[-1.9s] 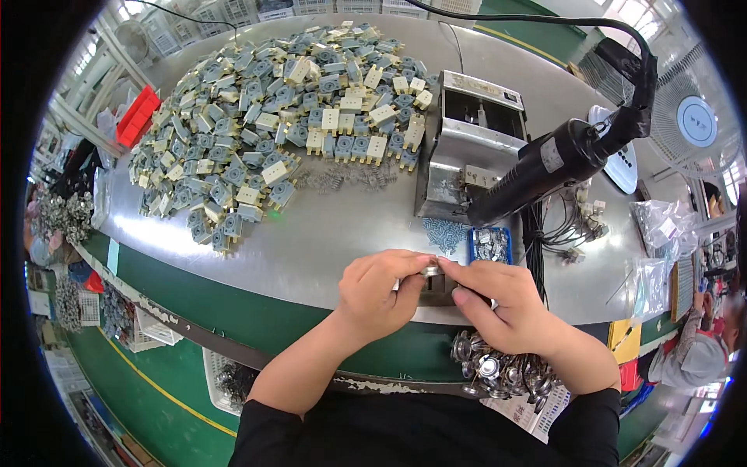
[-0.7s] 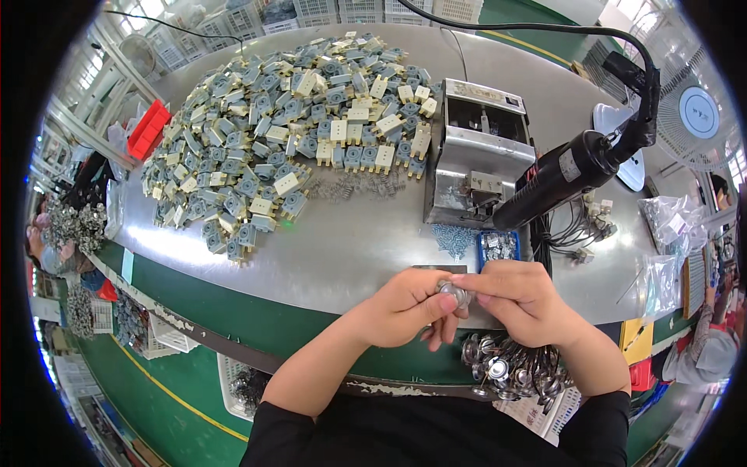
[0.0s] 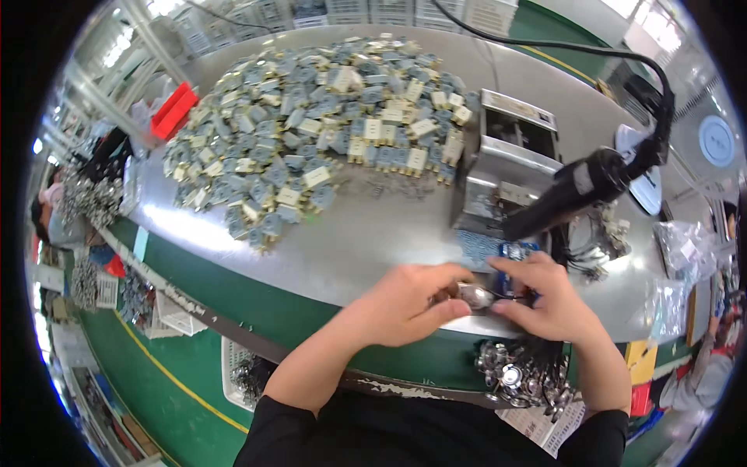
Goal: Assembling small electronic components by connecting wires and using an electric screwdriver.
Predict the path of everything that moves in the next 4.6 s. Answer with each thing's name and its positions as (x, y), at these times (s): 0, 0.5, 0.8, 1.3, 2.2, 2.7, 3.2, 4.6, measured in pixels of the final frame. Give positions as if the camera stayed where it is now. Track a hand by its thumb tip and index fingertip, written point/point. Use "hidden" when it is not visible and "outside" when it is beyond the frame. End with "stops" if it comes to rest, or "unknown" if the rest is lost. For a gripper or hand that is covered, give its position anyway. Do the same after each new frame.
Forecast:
round metal sensor capsule with black wire: (473, 297) (452, 303) (452, 303) (452, 303) (452, 303) (553, 300) (500, 321) (532, 257)
gray and cream switch block: (322, 197) (331, 228) (374, 264) (401, 282) (390, 274) (465, 293) stops
left hand: (461, 291)/(458, 277) (338, 240)/(329, 217) (371, 274)/(359, 254) (399, 295)/(399, 265) (385, 292)/(392, 264) (462, 307)/(468, 288) (419, 217)/(412, 204) (464, 302)/(469, 289)
right hand: (503, 304)/(494, 266) (523, 291)/(525, 278) (526, 285)/(526, 280) (534, 285)/(530, 277) (527, 283)/(532, 277) (547, 283)/(552, 274) (529, 316)/(515, 308) (553, 280)/(543, 266)

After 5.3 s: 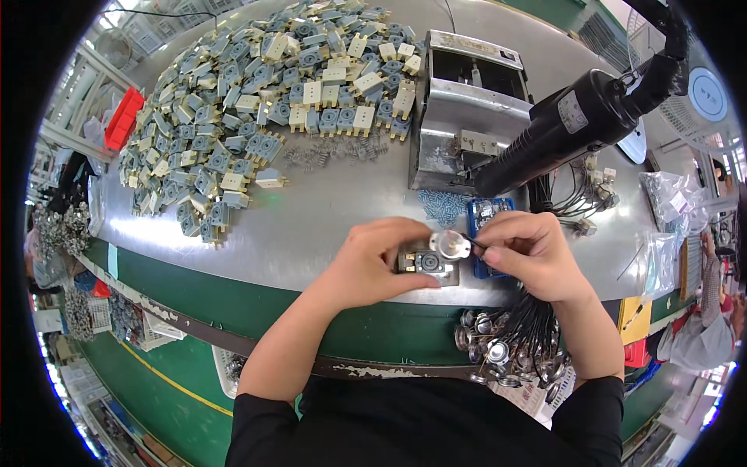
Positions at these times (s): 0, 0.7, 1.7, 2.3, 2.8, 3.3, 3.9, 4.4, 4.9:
round metal sensor capsule with black wire: (449, 245) (432, 264) (436, 266) (433, 260) (436, 260) (434, 261) (436, 263) (434, 269) (434, 268)
black electric screwdriver: (557, 130) (557, 130) (557, 130) (557, 130) (557, 130) (557, 130) (557, 130) (581, 94) (573, 92)
left hand: (428, 276)/(430, 245) (435, 278)/(433, 250) (435, 278)/(439, 253) (436, 275)/(439, 252) (438, 275)/(439, 251) (435, 275)/(433, 249) (437, 276)/(443, 253) stops
right hand: (484, 258)/(474, 246) (464, 260)/(456, 251) (474, 270)/(454, 258) (480, 252)/(456, 236) (465, 252)/(452, 232) (452, 252)/(431, 224) (606, 207)/(637, 132) (662, 121)/(544, 42) (653, 117)/(546, 48)

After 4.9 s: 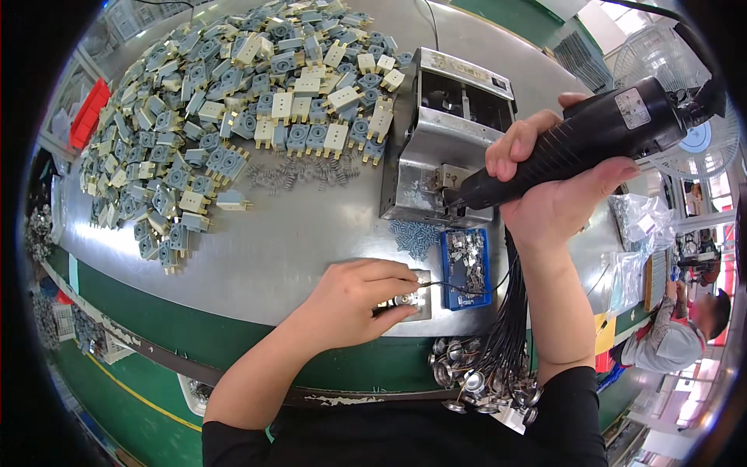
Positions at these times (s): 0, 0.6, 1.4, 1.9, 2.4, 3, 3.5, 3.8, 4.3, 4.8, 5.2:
black electric screwdriver: (574, 142) (563, 261) (532, 309) (582, 271) (583, 146) (574, 148) (579, 150) (571, 144) (567, 164) (529, 251) (516, 291)
right hand: (654, 182)/(550, 87) (653, 321)/(522, 146) (522, 382)/(509, 268) (659, 337)/(597, 131) (661, 185)/(569, 79) (659, 187)/(548, 88) (662, 190)/(562, 85) (649, 182)/(551, 81) (659, 200)/(535, 95) (598, 338)/(458, 158) (556, 403)/(444, 248)

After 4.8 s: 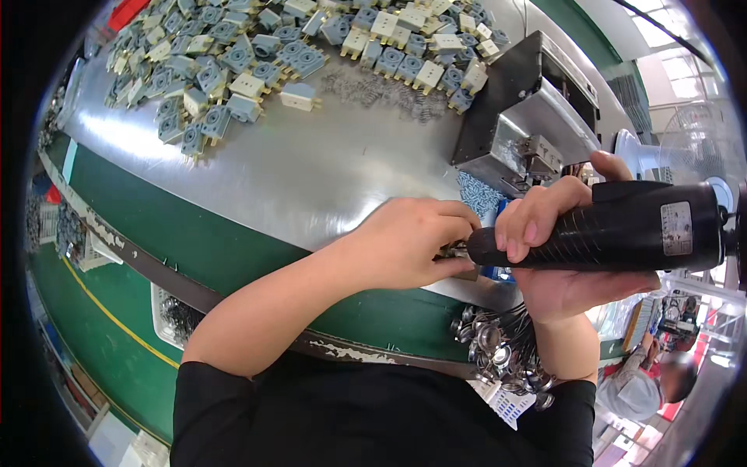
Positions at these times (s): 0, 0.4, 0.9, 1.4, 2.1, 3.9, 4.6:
black electric screwdriver: (607, 231) (597, 260) (592, 259) (606, 176) (617, 169) stops
left hand: (465, 268)/(460, 244) (460, 269)/(458, 245) (460, 268)/(462, 243) (458, 268)/(473, 249) (452, 265)/(458, 244) (483, 384)/(528, 336) (520, 285)/(523, 258)
right hand: (668, 305)/(585, 129) (638, 357)/(576, 195) (633, 332)/(572, 171) (663, 232)/(596, 108) (468, 275)/(472, 241) (558, 252)/(551, 269) (559, 272)/(573, 251)

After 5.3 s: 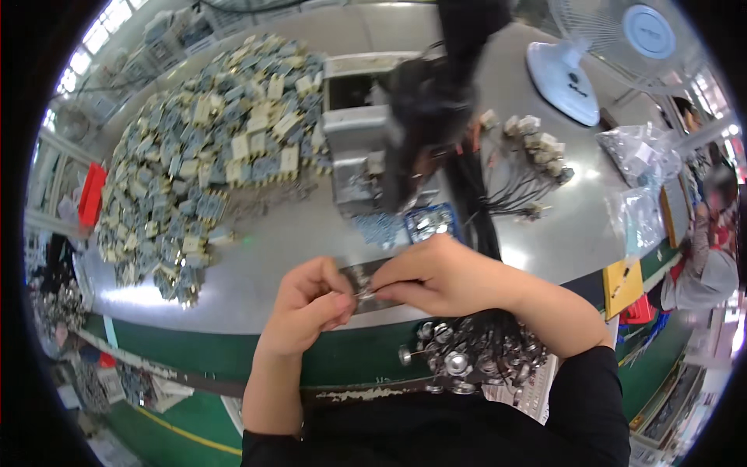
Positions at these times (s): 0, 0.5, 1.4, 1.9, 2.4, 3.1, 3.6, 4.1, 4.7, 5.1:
round metal sensor capsule with black wire: (357, 293) (366, 296) (379, 324) (376, 304) (374, 256) (382, 276) (384, 277) (378, 268) (386, 301) (386, 301)
gray and cream switch block: (221, 237) (221, 237) (221, 237) (221, 237) (221, 237) (221, 237) (221, 237) (221, 237) (244, 258) (257, 254)
left hand: (340, 292)/(333, 294) (360, 297)/(377, 270) (380, 350)/(377, 310) (384, 315)/(364, 303) (353, 264)/(358, 254) (388, 290)/(393, 274) (386, 282)/(394, 285) (367, 277)/(378, 276) (244, 264)/(231, 248) (253, 271)/(243, 253)
right hand: (387, 299)/(376, 290) (398, 289)/(389, 283) (390, 322)/(393, 309) (386, 295)/(384, 290) (402, 278)/(374, 255) (412, 291)/(380, 269) (412, 275)/(375, 258) (410, 273)/(387, 231) (451, 259)/(450, 249) (450, 262)/(448, 254)

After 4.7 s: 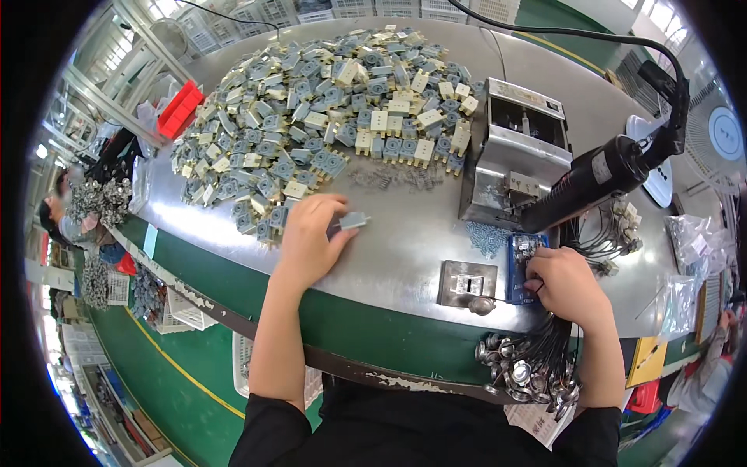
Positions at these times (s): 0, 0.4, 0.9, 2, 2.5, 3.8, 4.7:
round metal sensor capsule with black wire: (481, 305) (481, 305) (481, 305) (526, 292) (504, 292) (492, 262) (487, 267)
gray and cream switch block: (353, 221) (380, 221) (459, 258) (470, 285) stops
left hand: (348, 227)/(343, 206) (367, 235)/(361, 215) (452, 276)/(456, 243) (447, 256)/(447, 235) (415, 198)/(404, 194) (472, 298)/(472, 281) (483, 286)/(488, 250)
right hand: (534, 287)/(536, 277) (533, 288)/(534, 281) (540, 291)/(538, 285) (540, 292)/(529, 280) (528, 292)/(519, 282) (520, 275)/(519, 258) (515, 278)/(512, 265)

